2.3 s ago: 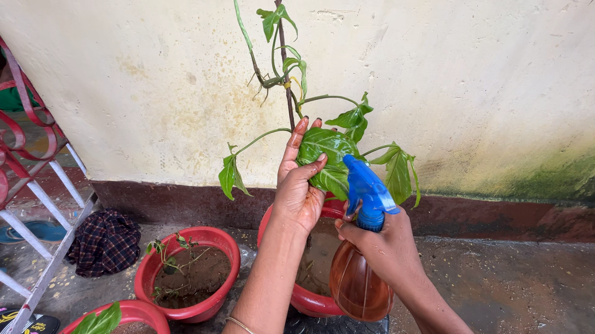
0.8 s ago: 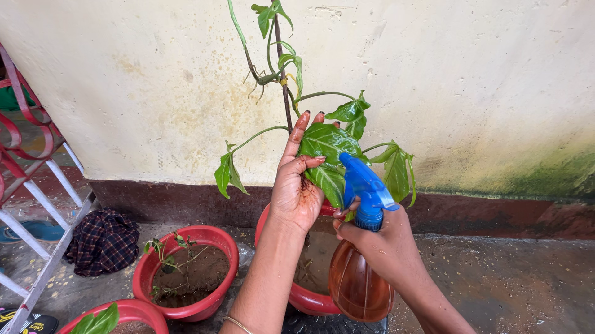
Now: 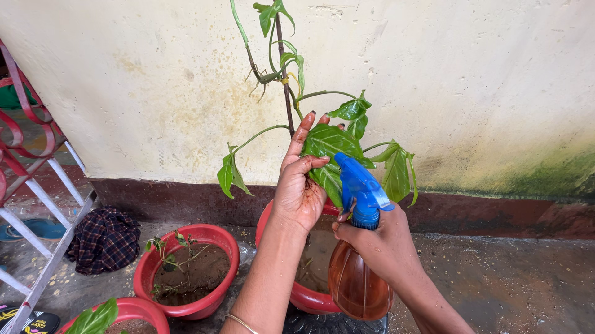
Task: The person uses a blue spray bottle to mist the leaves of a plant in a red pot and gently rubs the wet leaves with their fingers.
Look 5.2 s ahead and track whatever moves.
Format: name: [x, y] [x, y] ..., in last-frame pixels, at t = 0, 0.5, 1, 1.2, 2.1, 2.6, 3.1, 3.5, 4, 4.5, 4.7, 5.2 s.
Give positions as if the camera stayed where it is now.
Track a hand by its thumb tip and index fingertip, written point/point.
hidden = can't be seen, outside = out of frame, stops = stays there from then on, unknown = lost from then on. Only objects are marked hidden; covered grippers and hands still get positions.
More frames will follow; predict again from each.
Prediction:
left hand: [325, 163]/[314, 113] [323, 162]/[309, 115] [316, 160]/[303, 119] [317, 164]/[307, 122] [321, 160]/[308, 117] [324, 161]/[306, 113] [329, 164]/[313, 113] [328, 160]/[310, 110] [326, 166]/[307, 110] [322, 167]/[304, 110] [321, 167]/[305, 111] [321, 170]/[321, 122]

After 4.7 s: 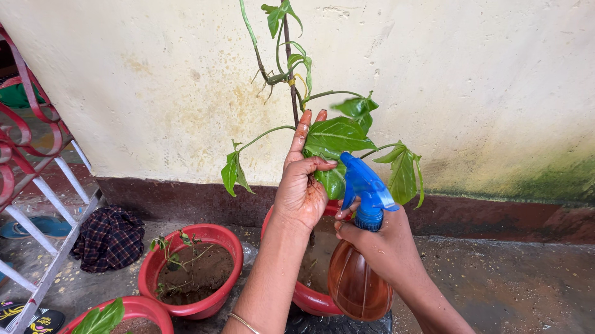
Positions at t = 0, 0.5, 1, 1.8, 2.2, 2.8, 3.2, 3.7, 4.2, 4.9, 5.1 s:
left hand: [327, 167]/[311, 111] [327, 170]/[327, 122] [336, 152]/[311, 139] [342, 165]/[336, 133] [339, 164]/[331, 133] [344, 162]/[337, 134] [345, 162]/[341, 134] [341, 158]/[330, 118] [331, 151]/[317, 115] [329, 155]/[305, 117] [330, 159]/[307, 120]

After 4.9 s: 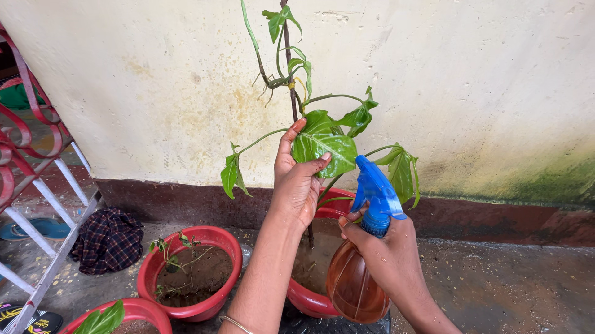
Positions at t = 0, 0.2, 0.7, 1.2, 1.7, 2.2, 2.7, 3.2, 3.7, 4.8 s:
left hand: [329, 158]/[305, 120] [330, 162]/[308, 123] [328, 155]/[314, 130] [318, 147]/[313, 120] [337, 157]/[328, 139] [342, 163]/[331, 126] [344, 163]/[324, 121] [343, 167]/[329, 124] [319, 141]/[323, 123] [336, 161]/[335, 142]

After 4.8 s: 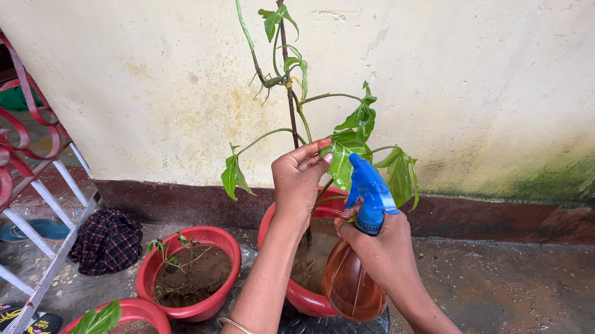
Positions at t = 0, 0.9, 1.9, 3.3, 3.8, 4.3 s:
left hand: [332, 160]/[331, 141] [336, 160]/[332, 136] [315, 153]/[316, 144] [320, 158]/[335, 139] [332, 161]/[327, 135] [334, 168]/[327, 124]
right hand: [343, 226]/[351, 218] [340, 220]/[348, 224] [345, 225]/[351, 222] [341, 227]/[351, 231] stops

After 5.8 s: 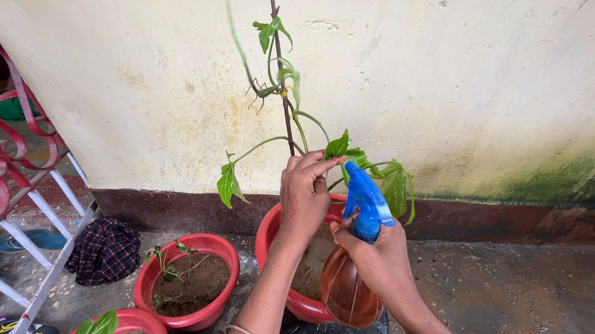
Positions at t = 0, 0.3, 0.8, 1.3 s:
left hand: [322, 175]/[343, 157] [326, 177]/[336, 170] [325, 173]/[333, 162] [327, 175]/[335, 164]
right hand: [336, 231]/[347, 232] [338, 228]/[347, 222] [337, 222]/[344, 219] [334, 223]/[342, 220]

